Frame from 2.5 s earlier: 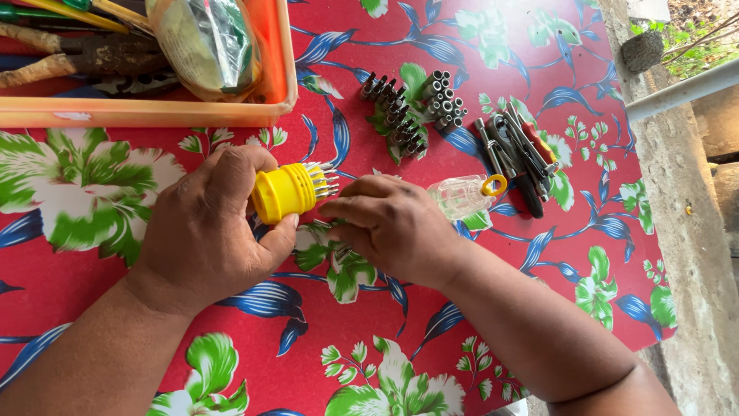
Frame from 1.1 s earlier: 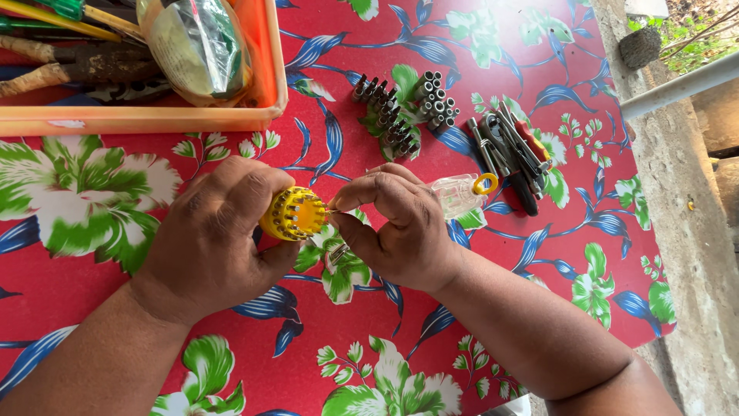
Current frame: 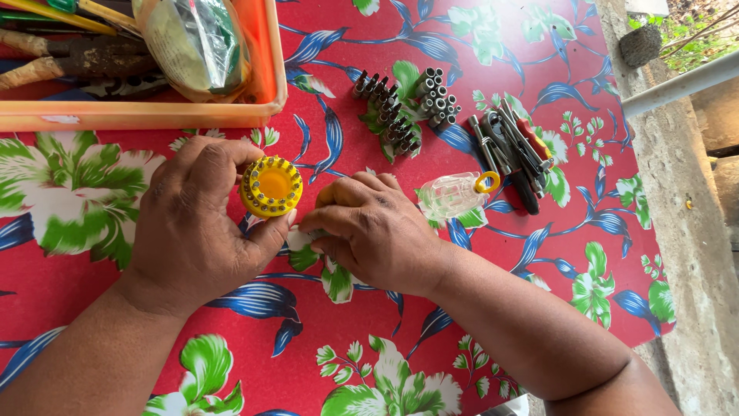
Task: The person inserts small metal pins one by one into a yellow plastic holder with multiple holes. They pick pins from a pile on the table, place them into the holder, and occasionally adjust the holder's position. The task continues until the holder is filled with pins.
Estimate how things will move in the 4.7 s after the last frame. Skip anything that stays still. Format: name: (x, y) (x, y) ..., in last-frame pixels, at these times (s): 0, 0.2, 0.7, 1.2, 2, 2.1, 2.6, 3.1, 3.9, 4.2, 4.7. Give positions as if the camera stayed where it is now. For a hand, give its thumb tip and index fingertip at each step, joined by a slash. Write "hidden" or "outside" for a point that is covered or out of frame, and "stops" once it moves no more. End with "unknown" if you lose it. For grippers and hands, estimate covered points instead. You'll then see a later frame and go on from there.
yellow plastic bit holder: (271, 187) (271, 189) (287, 202) (290, 204) (273, 190) (274, 190) (274, 191) (271, 192) (280, 196) (286, 203) (291, 206)
small metal bit: (336, 248) (336, 248) (336, 248) (336, 248) hidden hidden hidden hidden hidden (321, 213) (319, 219)
left hand: (281, 213)/(251, 156) (283, 213)/(253, 159) (292, 223)/(271, 169) (298, 222)/(273, 173) (283, 213)/(253, 161) (282, 213)/(252, 161) (282, 215)/(254, 161) (281, 214)/(251, 159) (288, 218)/(262, 165) (295, 222)/(271, 170) (298, 220)/(276, 171)
right hand: (318, 253)/(304, 230) (325, 253)/(326, 237) (334, 217)/(343, 210) (328, 217)/(340, 205) (330, 265)/(322, 248) (333, 266)/(320, 251) (322, 271)/(314, 252) (337, 261)/(306, 249) (339, 212)/(331, 211) (328, 221)/(341, 204) (327, 228)/(336, 215)

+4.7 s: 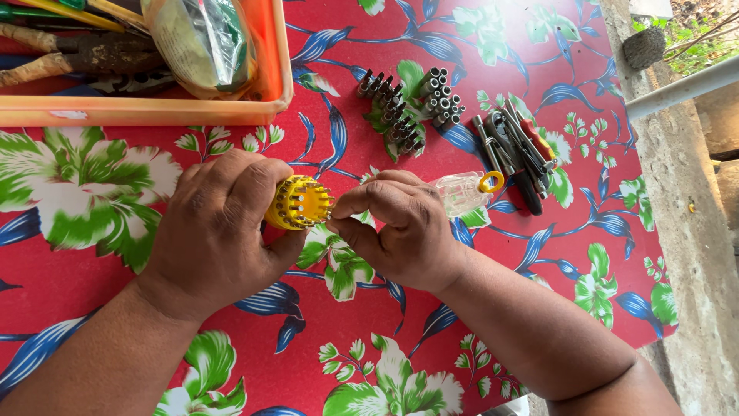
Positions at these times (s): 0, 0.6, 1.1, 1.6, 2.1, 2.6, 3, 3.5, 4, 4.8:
yellow plastic bit holder: (298, 203) (281, 190) (289, 197) (294, 201) (295, 201) (295, 204) (298, 208) (300, 214) (303, 213) (296, 201)
left hand: (304, 218)/(284, 168) (291, 214)/(262, 159) (298, 214)/(273, 167) (303, 216)/(277, 167) (303, 219)/(279, 168) (307, 224)/(280, 172) (303, 232)/(292, 173) (305, 240)/(302, 177) (308, 240)/(302, 181) (303, 221)/(290, 167)
right hand: (333, 226)/(343, 213) (330, 268)/(318, 255) (339, 222)/(339, 215) (334, 224)/(341, 218) (330, 226)/(335, 222) (328, 227)/(331, 224) (332, 228)/(326, 223) (327, 240)/(321, 231) (329, 237)/(330, 227) (337, 221)/(338, 215)

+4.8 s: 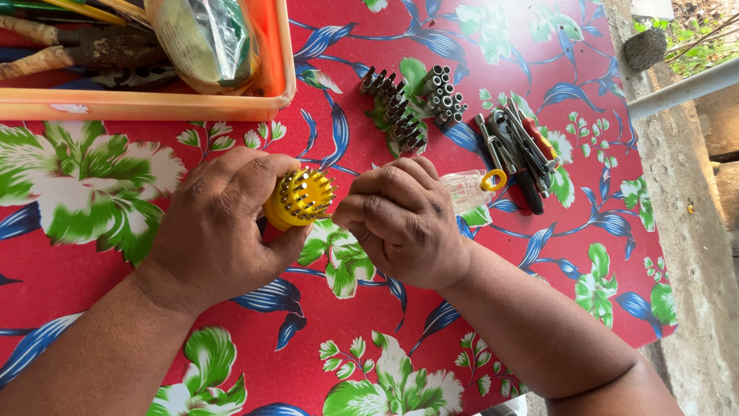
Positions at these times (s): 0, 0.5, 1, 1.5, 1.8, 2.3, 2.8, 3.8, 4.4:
yellow plastic bit holder: (298, 199) (300, 200) (294, 204) (293, 203) (292, 200) (283, 193) (288, 195) (300, 218) (296, 219)
red and yellow screwdriver handle: (542, 141) (542, 141) (542, 141) (542, 141) (542, 141) (542, 141) (535, 139) (411, 246) (322, 220)
left hand: (306, 219)/(292, 163) (305, 225)/(294, 163) (298, 229)/(289, 166) (304, 223)/(290, 161) (293, 227)/(287, 161) (281, 220)/(280, 149) (286, 221)/(283, 156) (305, 240)/(300, 185) (300, 240)/(296, 187)
right hand: (340, 219)/(342, 214) (345, 221)/(342, 207) (314, 280)/(321, 176) (307, 276)/(311, 179) (383, 271)/(417, 181) (539, 124)/(540, 121) (519, 131)/(523, 140) (384, 250)/(419, 202) (442, 210)/(480, 143)

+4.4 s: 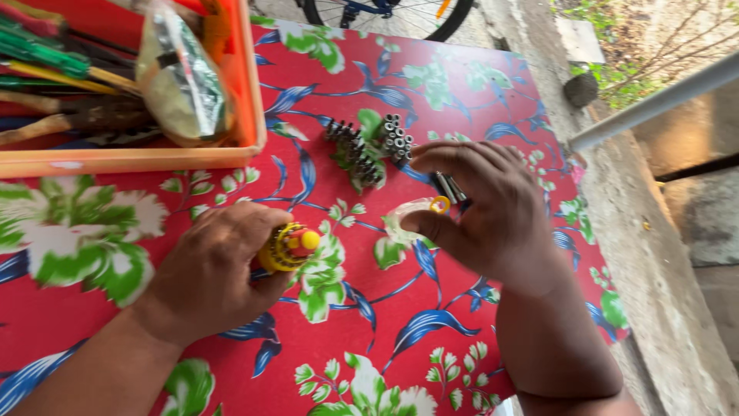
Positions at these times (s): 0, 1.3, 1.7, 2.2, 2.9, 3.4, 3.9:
yellow plastic bit holder: (285, 248) (283, 251) (284, 252) (283, 253) (295, 226) (125, 8) (122, 5)
clear plastic cover with yellow ring: (411, 218) (313, 242) (310, 244) (309, 240) (274, 214) outside outside
red and yellow screwdriver handle: (303, 242) (304, 245) (302, 247) (300, 245) (286, 224) outside outside
left hand: (290, 267)/(283, 220) (299, 262)/(296, 209) (298, 264)/(296, 207) (312, 264)/(300, 203) (300, 241)/(261, 188) (132, 15)/outside (147, 26)/outside
right hand: (403, 225)/(423, 168) (333, 268)/(327, 214) (323, 267)/(316, 216) (302, 276)/(324, 207) (358, 238)/(337, 195) (321, 280)/(318, 241) (315, 277)/(313, 239)

